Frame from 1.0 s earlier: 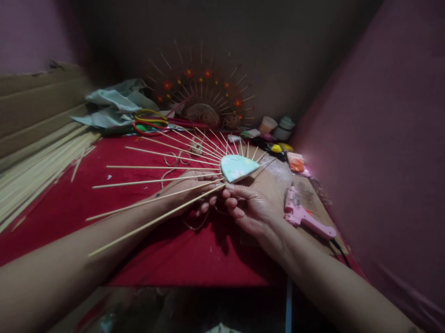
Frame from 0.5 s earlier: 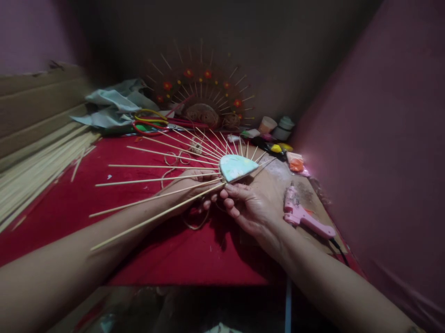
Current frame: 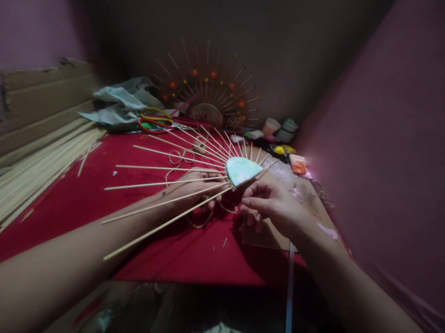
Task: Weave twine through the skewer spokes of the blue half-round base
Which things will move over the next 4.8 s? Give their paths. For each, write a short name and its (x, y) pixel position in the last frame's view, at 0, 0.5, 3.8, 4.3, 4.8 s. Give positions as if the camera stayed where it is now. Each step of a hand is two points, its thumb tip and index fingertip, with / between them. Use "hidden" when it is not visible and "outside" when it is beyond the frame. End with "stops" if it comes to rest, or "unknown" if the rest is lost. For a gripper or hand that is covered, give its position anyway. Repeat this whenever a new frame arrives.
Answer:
right hand: (242, 200)/(249, 198) (237, 185)/(231, 191) (232, 199)/(234, 204) stops

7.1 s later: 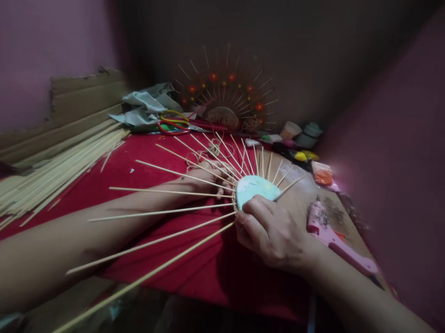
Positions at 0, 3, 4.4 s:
blue half-round base with skewer spokes: (254, 190) (259, 178) (265, 176)
right hand: (240, 223)/(244, 230) (259, 196)/(248, 180) (262, 187)/(254, 175)

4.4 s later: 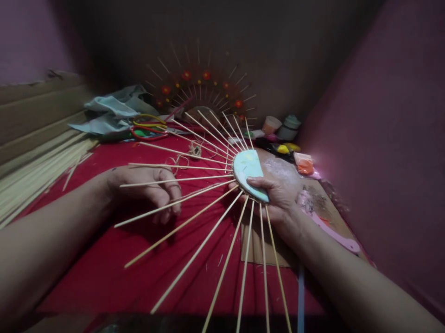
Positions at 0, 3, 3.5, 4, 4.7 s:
blue half-round base with skewer spokes: (248, 173) (244, 175) (240, 179) (249, 173) (251, 173)
right hand: (246, 184)/(238, 174) (246, 191)/(233, 177) (249, 199)/(230, 181) (250, 187)/(237, 171) (249, 185)/(241, 170)

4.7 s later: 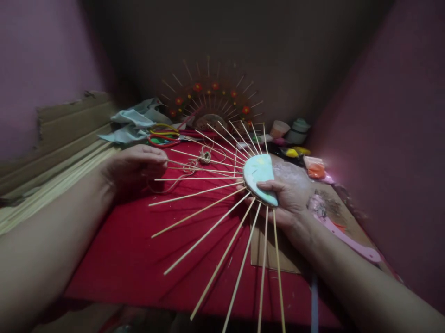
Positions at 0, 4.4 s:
right hand: (258, 189)/(250, 174) (263, 196)/(250, 171)

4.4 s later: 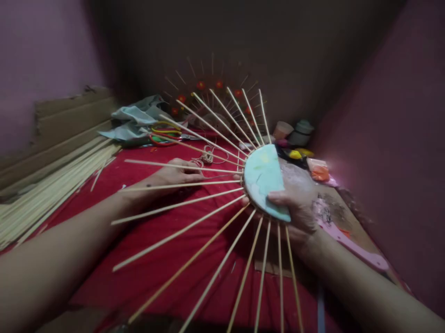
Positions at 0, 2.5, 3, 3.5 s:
blue half-round base with skewer spokes: (265, 181) (250, 192) (243, 202) (246, 196)
right hand: (267, 200)/(253, 173) (252, 194)/(239, 189) (251, 206)/(238, 200) (250, 198)/(238, 194)

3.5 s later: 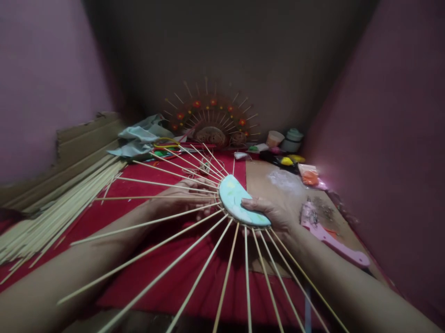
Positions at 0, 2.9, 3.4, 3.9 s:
blue half-round base with skewer spokes: (238, 202) hidden hidden (205, 176)
tan twine: (204, 167) hidden hidden (200, 159)
pink hot glue gun: (322, 232) (319, 229) (330, 215) hidden
right hand: (241, 204)/(231, 201) (332, 245)/(321, 214) (340, 222)/(335, 211) (266, 187)/(270, 196)

